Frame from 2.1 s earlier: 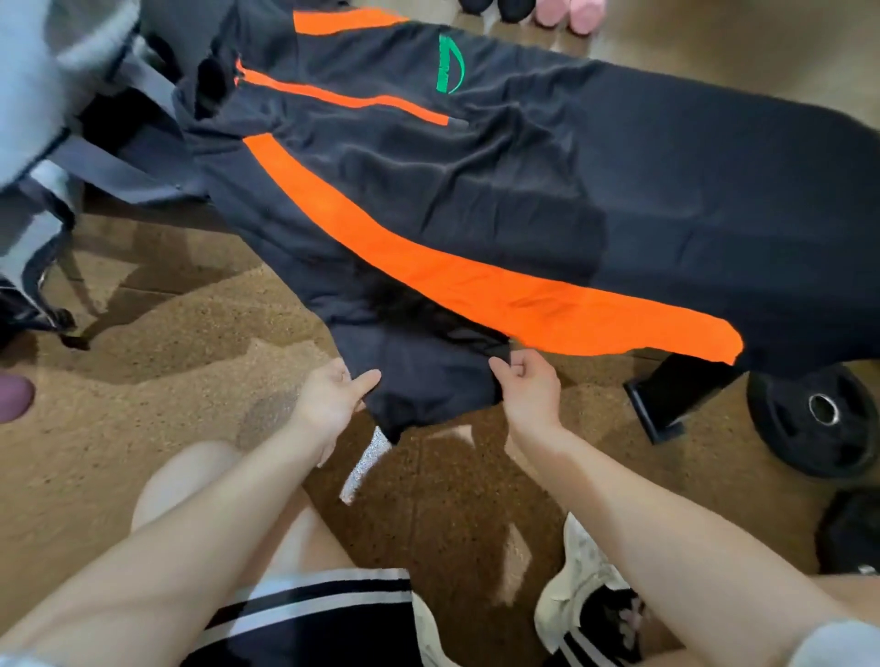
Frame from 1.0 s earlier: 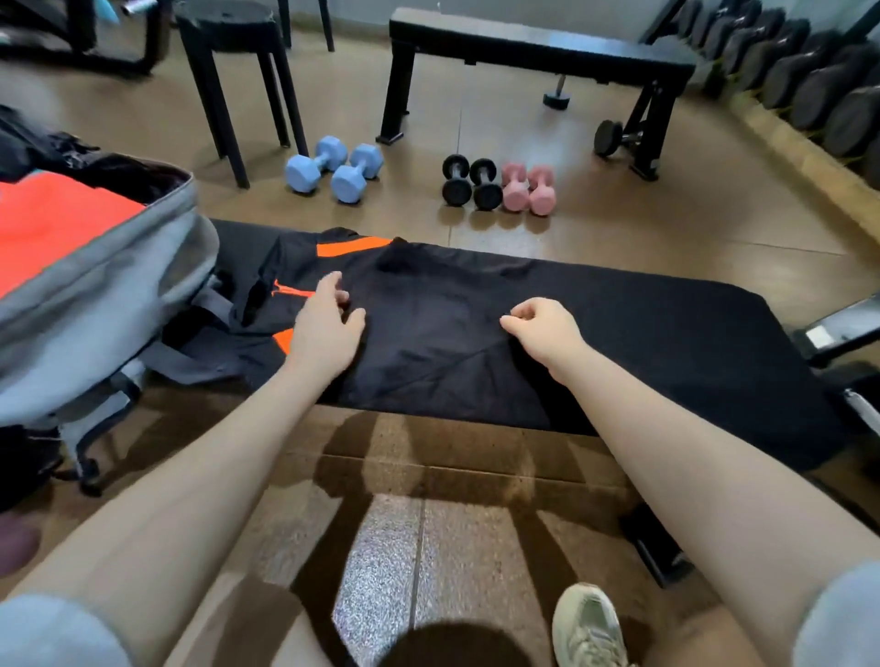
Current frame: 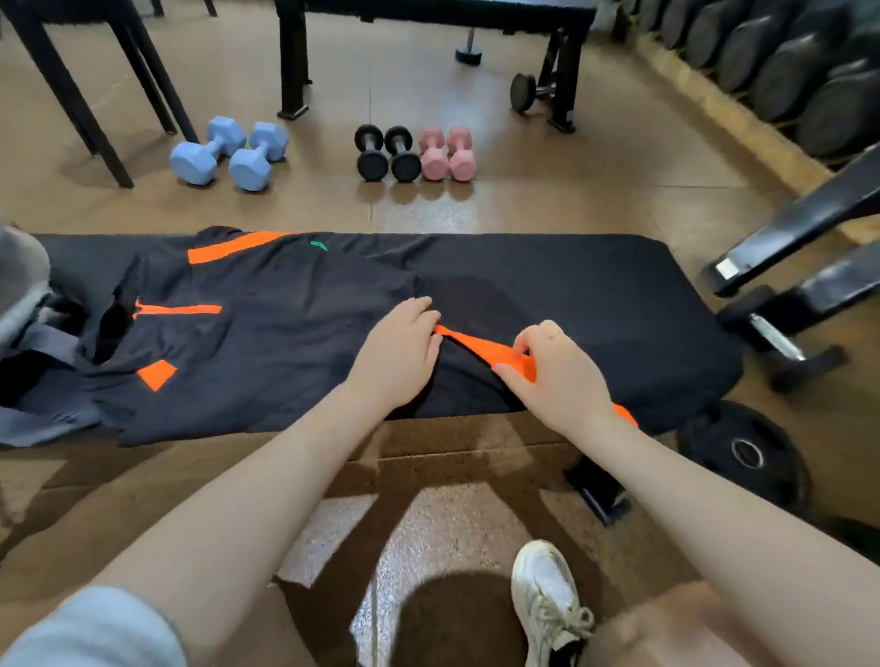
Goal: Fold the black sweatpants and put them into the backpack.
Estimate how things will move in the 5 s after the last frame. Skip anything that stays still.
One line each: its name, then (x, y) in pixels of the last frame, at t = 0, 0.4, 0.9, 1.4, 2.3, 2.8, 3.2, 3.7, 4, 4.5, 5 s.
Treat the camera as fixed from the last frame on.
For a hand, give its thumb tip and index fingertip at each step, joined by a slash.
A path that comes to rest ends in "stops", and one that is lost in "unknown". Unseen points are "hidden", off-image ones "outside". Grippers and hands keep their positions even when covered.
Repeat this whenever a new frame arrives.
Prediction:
black garment with orange stripes: (399, 316) (382, 320) (378, 325) (432, 325) (480, 320) (481, 326) (453, 324) (451, 324) (432, 325) (401, 323) (405, 320)
left hand: (437, 329)/(431, 319) (476, 345)/(437, 290) (457, 325)/(419, 296) (612, 349)/(593, 306) (616, 326)/(582, 289) (635, 322)/(582, 303) (520, 298)/(502, 298) (417, 334)/(369, 292) (329, 344)/(291, 309) (243, 280)/(218, 284) (253, 281)/(251, 251)
right hand: (498, 361)/(517, 354) (587, 406)/(577, 397) (659, 299)/(644, 293) (703, 331)/(691, 332) (740, 320)/(719, 321) (728, 309)/(725, 298) (636, 298)/(634, 299) (465, 364)/(442, 318) (501, 348)/(508, 315) (392, 272)/(406, 281) (338, 280)/(346, 237)

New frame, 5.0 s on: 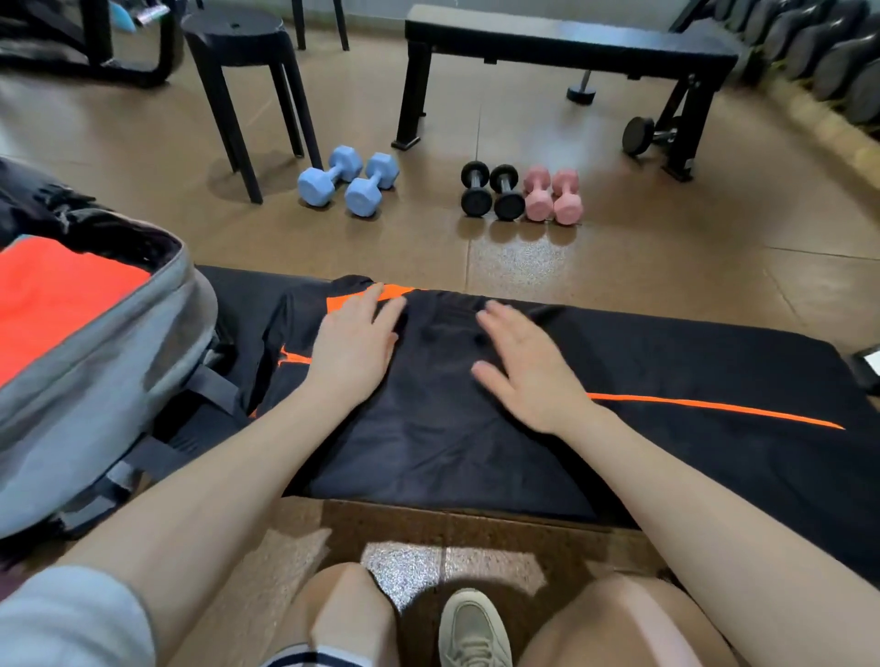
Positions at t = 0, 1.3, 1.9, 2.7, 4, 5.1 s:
black garment with orange stripes: (529, 406) (484, 357) (511, 397) (527, 402) (543, 404) (544, 406)
left hand: (380, 338)/(383, 308) (423, 247)/(430, 238) (382, 304)/(397, 310) (411, 290)/(416, 283) (488, 342)/(509, 321) (426, 272)/(391, 235)
right hand: (472, 358)/(481, 309) (456, 256)/(433, 204) (524, 341)/(516, 330) (465, 354)/(461, 359) (594, 311)/(595, 309) (542, 308)/(534, 303)

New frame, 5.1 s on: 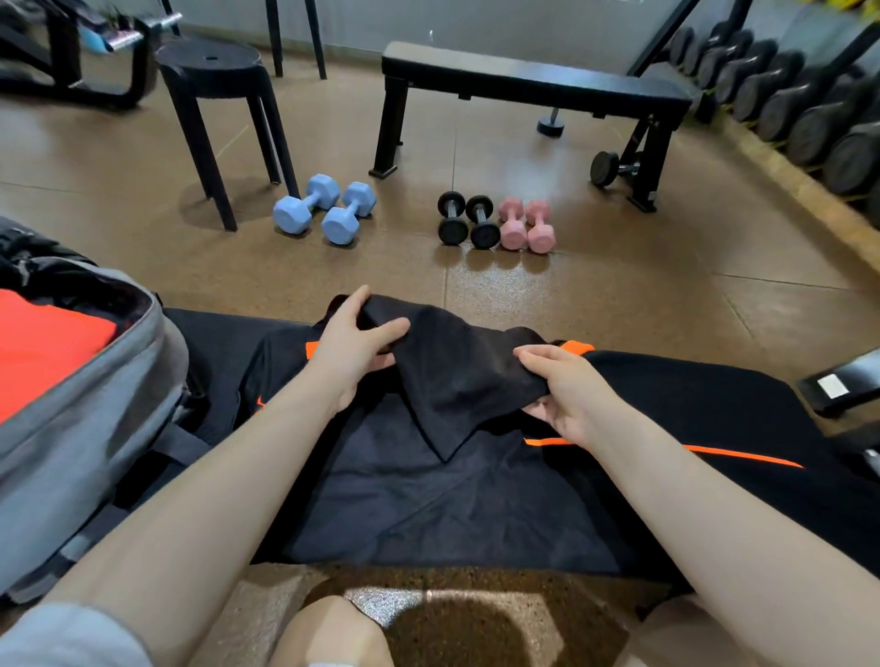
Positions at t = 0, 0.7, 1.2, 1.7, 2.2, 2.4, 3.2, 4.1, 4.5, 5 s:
black garment with orange stripes: (523, 454) (515, 452) (513, 455) (515, 452) (510, 456) (508, 456) (543, 445) (562, 444) (574, 439) (580, 437)
left hand: (404, 321)/(369, 282) (368, 328)/(355, 289) (477, 423)/(466, 370) (526, 379)/(499, 359) (533, 389)/(512, 346) (529, 389)/(509, 346) (716, 403)/(700, 393) (744, 380)/(728, 360) (749, 392)/(745, 382) (742, 390)/(738, 383)
right hand: (519, 355)/(511, 350) (501, 396)/(482, 396) (522, 400)/(512, 401) (571, 373)/(565, 365) (690, 408)/(687, 403) (736, 381)/(732, 384) (719, 353)/(724, 345) (803, 437)/(804, 425) (784, 385)/(789, 384) (844, 418)/(839, 422)

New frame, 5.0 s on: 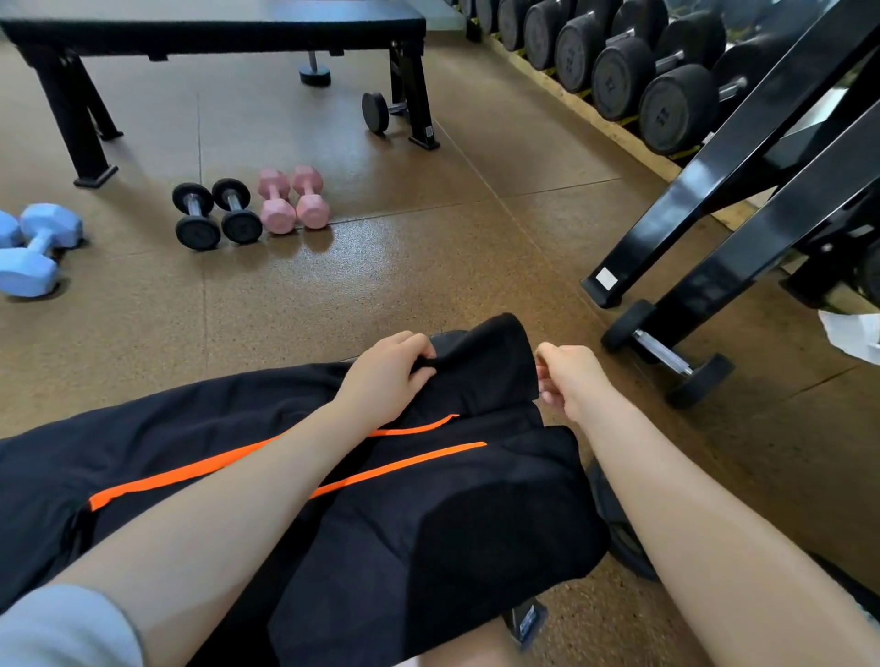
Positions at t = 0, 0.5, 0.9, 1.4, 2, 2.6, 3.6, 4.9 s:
black garment with orange stripes: (234, 516) (228, 514) (193, 537) (156, 568) (141, 576) (140, 569) (183, 560) hidden
left hand: (430, 365)/(428, 357) (401, 345)/(400, 300) (333, 438)/(328, 417) (319, 446)/(330, 420) (213, 455)/(190, 382) (392, 462)/(381, 388) (443, 393)/(451, 387) unknown
right hand: (541, 354)/(533, 363) (507, 311)/(524, 301) (472, 378)/(460, 373) (463, 394)/(452, 364) (417, 375)/(424, 330) (525, 377)/(529, 411) (446, 383)/(413, 368) unknown

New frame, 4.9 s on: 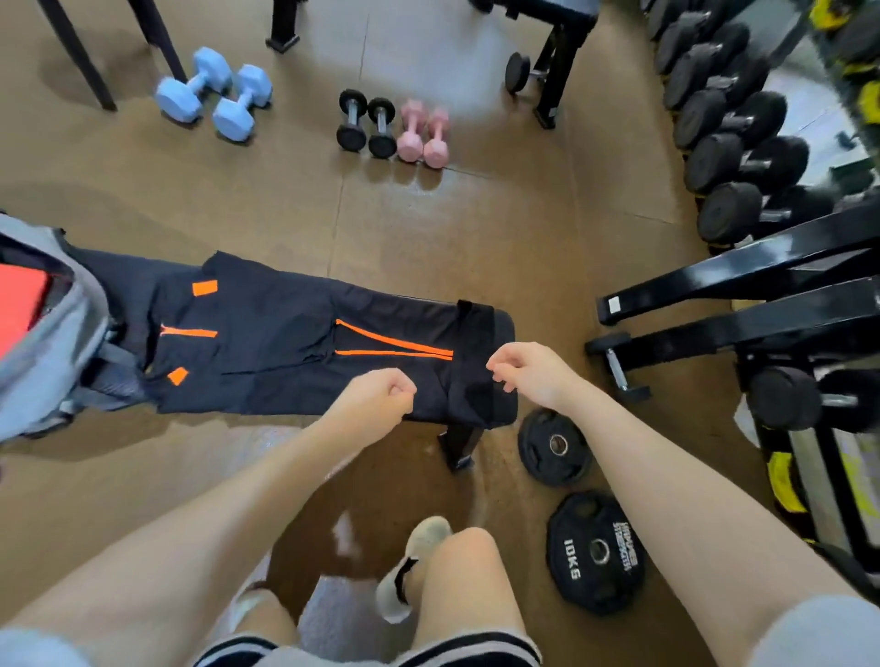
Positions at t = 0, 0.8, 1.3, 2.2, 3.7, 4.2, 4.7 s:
black garment with orange stripes: (330, 347) (363, 356) (363, 350) (302, 337) (268, 351) (265, 343) (275, 336)
left hand: (396, 391)/(411, 396) (464, 406)/(451, 405) (463, 402)/(460, 408) (278, 381)/(275, 368) (243, 363)/(191, 359) (324, 402)/(332, 412) (328, 407)/(330, 413)
right hand: (498, 363)/(488, 369) (489, 324)/(479, 317) (475, 321)/(472, 313) (305, 273)/(299, 274) (236, 314)/(215, 290) (349, 294)/(347, 285) (368, 287)/(375, 294)

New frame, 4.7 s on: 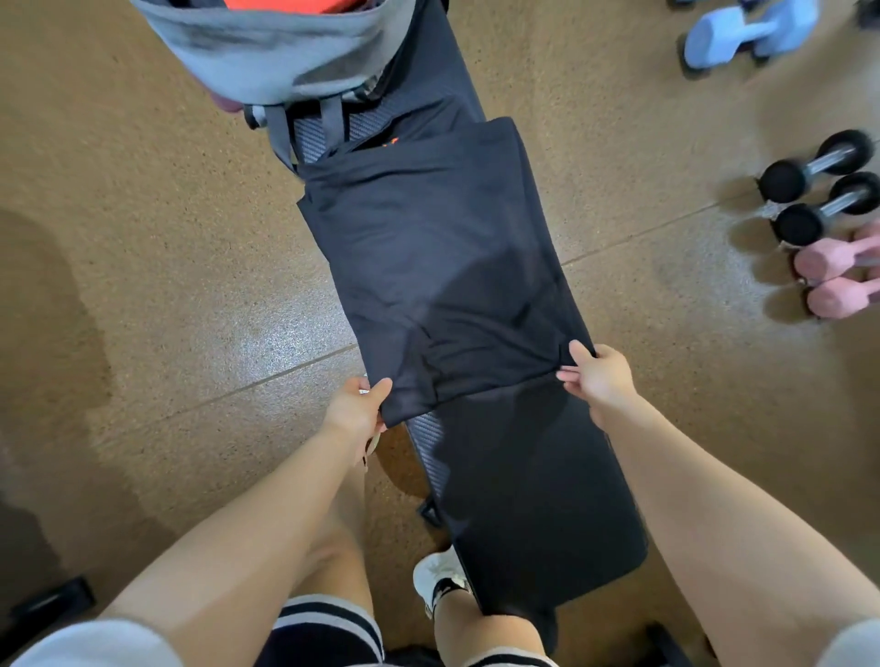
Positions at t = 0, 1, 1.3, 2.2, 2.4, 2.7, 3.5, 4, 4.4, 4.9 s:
black garment with orange stripes: (443, 268) (435, 251) (437, 256) (431, 255) (429, 254) (456, 257) (460, 246) (462, 418) (439, 316) (441, 315)
left hand: (388, 382)/(379, 391) (328, 231)/(333, 235) (318, 223)/(318, 225) (421, 286)/(415, 246) (447, 287)/(429, 234) (475, 301)/(463, 237) (384, 297)/(399, 281) (356, 347)/(361, 336) (367, 217)/(357, 197) (457, 344)/(459, 282)
right hand: (574, 345)/(571, 358) (532, 198)/(531, 199) (533, 173)/(544, 181) (520, 256)/(535, 254) (515, 265)/(544, 255) (538, 272)/(545, 264) (541, 326)/(541, 290) (555, 371)/(552, 369) (544, 247)/(560, 241) (534, 312)/(547, 318)

